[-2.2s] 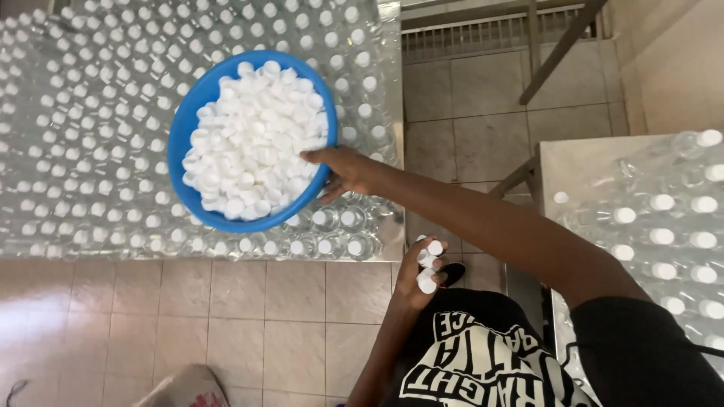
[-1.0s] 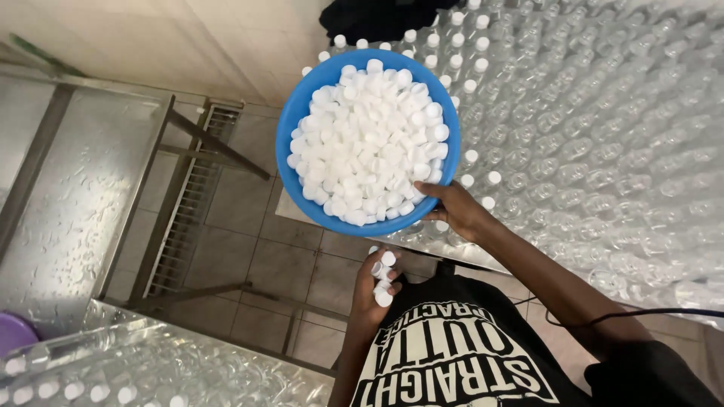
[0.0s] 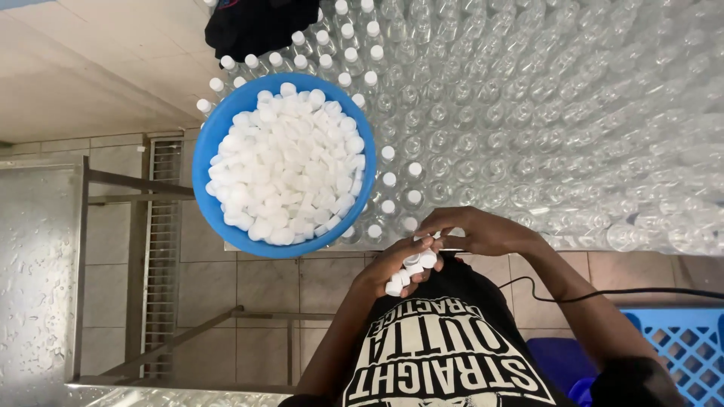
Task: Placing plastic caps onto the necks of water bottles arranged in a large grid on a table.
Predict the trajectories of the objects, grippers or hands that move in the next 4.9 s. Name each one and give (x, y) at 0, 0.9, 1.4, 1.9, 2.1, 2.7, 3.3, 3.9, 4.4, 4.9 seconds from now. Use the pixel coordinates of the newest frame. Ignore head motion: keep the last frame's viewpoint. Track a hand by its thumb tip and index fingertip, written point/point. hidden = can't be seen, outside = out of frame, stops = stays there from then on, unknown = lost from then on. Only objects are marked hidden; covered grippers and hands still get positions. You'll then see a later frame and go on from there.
handful of white caps: (411, 270) (427, 254) (417, 251) (406, 249) (400, 241) (417, 237) (398, 254) (394, 259) (400, 256) (407, 249)
white bottle cap: (437, 235) (388, 125) (385, 127) (384, 130) (381, 124) stops
white bottle cap: hidden hidden hidden hidden (402, 219) (420, 205) (385, 98) (382, 100) (382, 103) (377, 94)
white bottle cap: hidden hidden hidden hidden hidden hidden hidden hidden (399, 227) (407, 214)
left hand: (433, 236)/(438, 248) (416, 223)/(427, 222) (412, 216)/(423, 219) (402, 215)/(414, 215) (397, 210)/(411, 203) (414, 194)/(426, 198) (389, 223)/(396, 220) (387, 233)/(393, 218) (394, 223)/(403, 221) (401, 213)/(408, 209)
right hand: (438, 242)/(415, 236) (388, 138)/(379, 125) (376, 130)/(375, 129) (382, 130)/(374, 127) (379, 130)/(376, 123) (428, 220)/(417, 198) (384, 108)/(380, 91) (376, 98)/(377, 99) (377, 103)/(376, 101) (414, 216)/(395, 199)

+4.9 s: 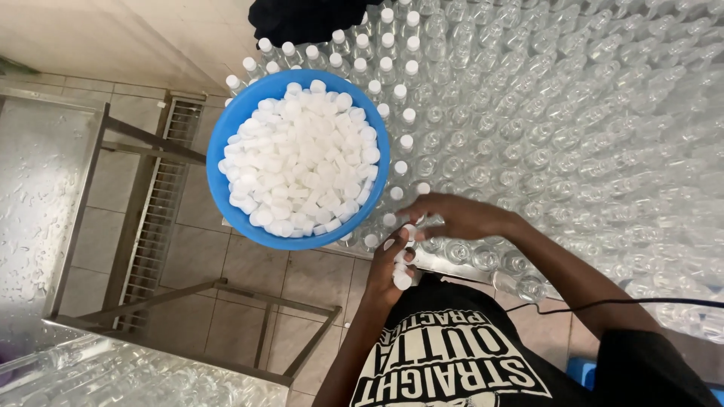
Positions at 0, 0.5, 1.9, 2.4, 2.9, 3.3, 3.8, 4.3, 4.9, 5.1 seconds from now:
handful of white caps: (403, 266) (402, 270) (390, 261) (395, 277) (413, 279) (398, 277) (382, 276) (394, 261) (399, 252) (401, 248)
white bottle cap: (409, 231) (434, 150) (430, 90) stops
white bottle cap: hidden hidden hidden hidden (427, 251) (457, 192) (451, 14) outside outside outside
left hand: (405, 230)/(412, 226) (391, 225)/(407, 242) (378, 234)/(393, 238) (392, 244)/(400, 244) (430, 251)/(438, 244) (409, 251)/(415, 251) (376, 249)/(387, 250) (393, 236)/(404, 235) (399, 226)/(409, 226) (404, 221)/(410, 220)
right hand: (417, 237)/(402, 216) (435, 166)/(430, 146) (425, 89)/(420, 84) (424, 102)/(429, 81) (429, 265)/(415, 250) (453, 205)/(450, 183) (443, 27)/(446, 5) (419, 1)/outside (433, 2)/(435, 11) outside/(430, 1)

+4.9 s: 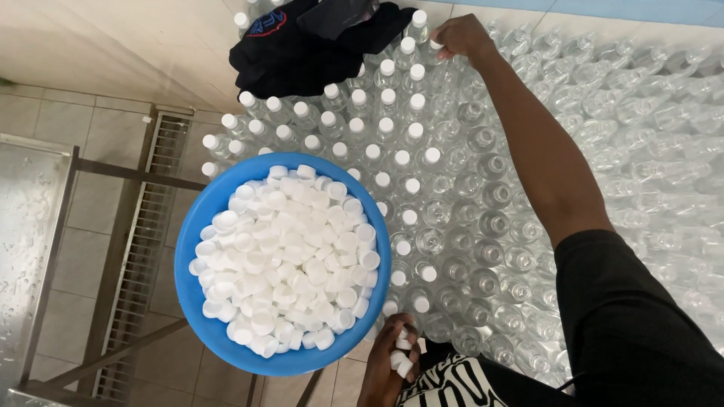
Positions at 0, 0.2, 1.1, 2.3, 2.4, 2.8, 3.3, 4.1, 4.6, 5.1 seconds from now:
handful of white caps: (402, 353) (404, 353) (431, 357) (414, 339) (416, 338) (424, 338) (418, 345) (416, 347) (379, 348) (395, 337)
white bottle cap: hidden hidden (446, 327) (463, 28) (464, 30) (461, 34) (462, 25) stops
white bottle cap: hidden hidden hidden hidden hidden hidden hidden (457, 253) (445, 61) (444, 66)
left hand: (401, 321)/(412, 319) (407, 319)/(414, 315) (450, 323)/(451, 329) (403, 299)/(425, 311) (404, 300)/(424, 312) (415, 301)/(432, 312) (413, 324)/(419, 318) (408, 329)/(419, 334) (365, 330)/(374, 327) (385, 317)/(393, 313)
right hand: (437, 45)/(439, 55) (437, 38)/(435, 45) (448, 341)/(425, 330) (465, 20)/(457, 24) (465, 22)/(461, 26) (457, 28)/(455, 30) (451, 52)/(453, 28) (462, 254)/(449, 245) (434, 65)/(443, 61) (441, 65)/(443, 65)

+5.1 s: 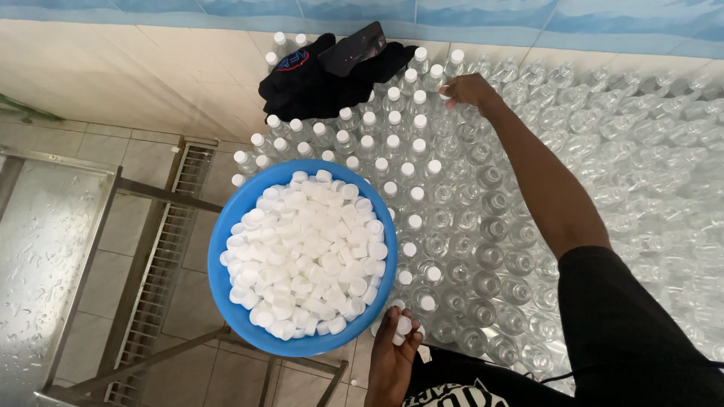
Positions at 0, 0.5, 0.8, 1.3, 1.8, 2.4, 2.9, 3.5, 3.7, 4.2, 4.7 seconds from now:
handful of white caps: (402, 330) (415, 337) (419, 342) (420, 327) (408, 336) (394, 334) (403, 329) (409, 329) (415, 331) hidden hidden
white bottle cap: hidden (419, 331) (425, 336) (439, 323) (444, 253) (468, 74) stops
white bottle cap: hidden hidden hidden hidden hidden hidden hidden hidden (417, 322) (438, 322) (441, 265)
left hand: (392, 311)/(399, 309) (410, 324)/(418, 308) (416, 328)/(419, 315) (442, 322)/(421, 319) (417, 317)/(407, 322) (398, 324)/(398, 304) (407, 318)/(406, 299) (414, 317)/(411, 295) (418, 319)/(417, 296) (442, 323)/(432, 296) (424, 313)/(427, 294)
right hand: (441, 92)/(444, 92) (447, 98)/(451, 105) (436, 108)/(439, 91) (438, 329)/(428, 318) (449, 263)/(433, 241) (460, 80)/(468, 70) (461, 75)/(461, 79) (459, 72)/(462, 76) (456, 83)/(461, 64) (447, 330)/(425, 315) (447, 277)/(432, 261)

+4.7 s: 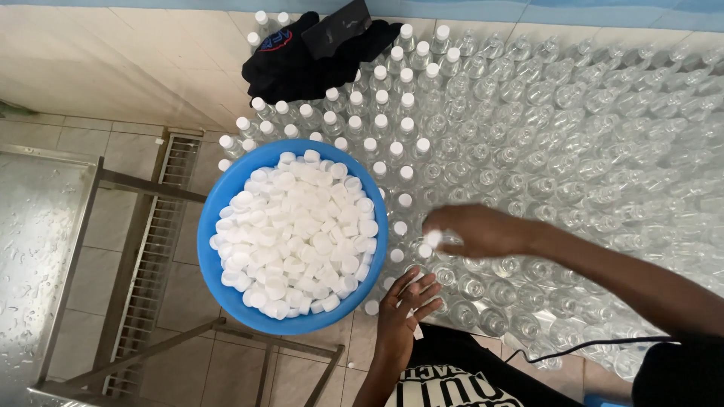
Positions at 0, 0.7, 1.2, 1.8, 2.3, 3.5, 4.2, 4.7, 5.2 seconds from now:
white bottle cap: (432, 239) (469, 32) (466, 40) (467, 38) stops
white bottle cap: hidden hidden (405, 293) (408, 291) (415, 298) (498, 32) (498, 38) (501, 33) (490, 36)
left hand: (417, 286)/(419, 268) (408, 291)/(406, 288) (417, 285)/(416, 282) (417, 295)/(418, 274) (418, 297)/(412, 273) (390, 285)/(409, 276) (419, 282)/(434, 276) (248, 267)/(231, 251) (292, 244)/(251, 216)
right hand: (438, 250)/(424, 236) (457, 34)/(467, 34) (469, 38)/(463, 37) (466, 32)/(463, 34) (436, 203)/(417, 191) (485, 37)/(495, 26) (495, 32)/(495, 34) (492, 27)/(500, 17) (566, 194)/(563, 146)

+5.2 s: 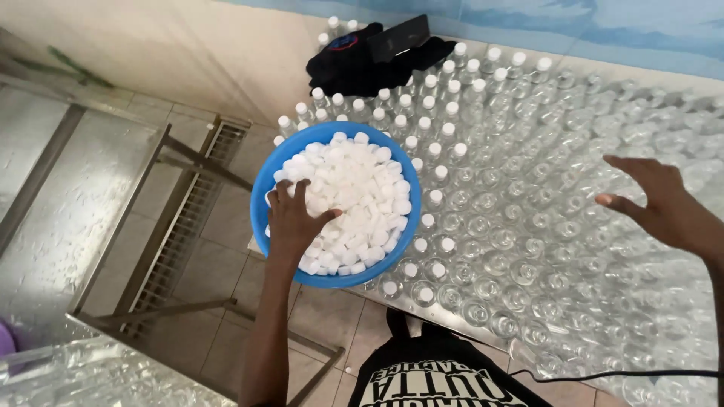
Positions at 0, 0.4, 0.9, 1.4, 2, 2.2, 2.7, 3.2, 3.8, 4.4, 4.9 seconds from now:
handful of white caps: hidden hidden (279, 183) (437, 291) (432, 308) (423, 302) (432, 294) (439, 280) (450, 276) (445, 278) (456, 285)
white bottle cap: hidden hidden hidden hidden (478, 306) (516, 269) (543, 98) (531, 71) (529, 76) (529, 70) (536, 65)
white bottle cap: hidden hidden hidden hidden hidden hidden hidden (438, 267) (452, 262) (446, 263) (461, 258)
left hand: (340, 212)/(307, 183) (335, 207)/(325, 183) (304, 172)/(290, 180) (444, 263)/(439, 268) (433, 275)/(436, 286) (416, 269)/(431, 279) (426, 266)/(441, 273) (427, 258)/(442, 262) (440, 251)/(455, 258) (434, 255)/(447, 258) (449, 253)/(457, 260)
right hand: (604, 203)/(605, 160) (598, 316)/(615, 282) (580, 325)/(596, 295) (439, 302)/(449, 272) (472, 300)/(489, 272) (507, 266)/(517, 246) (531, 105)/(545, 87) (516, 73)/(525, 75) (524, 76)/(526, 73) (518, 67)/(529, 60) (455, 267)/(447, 250)

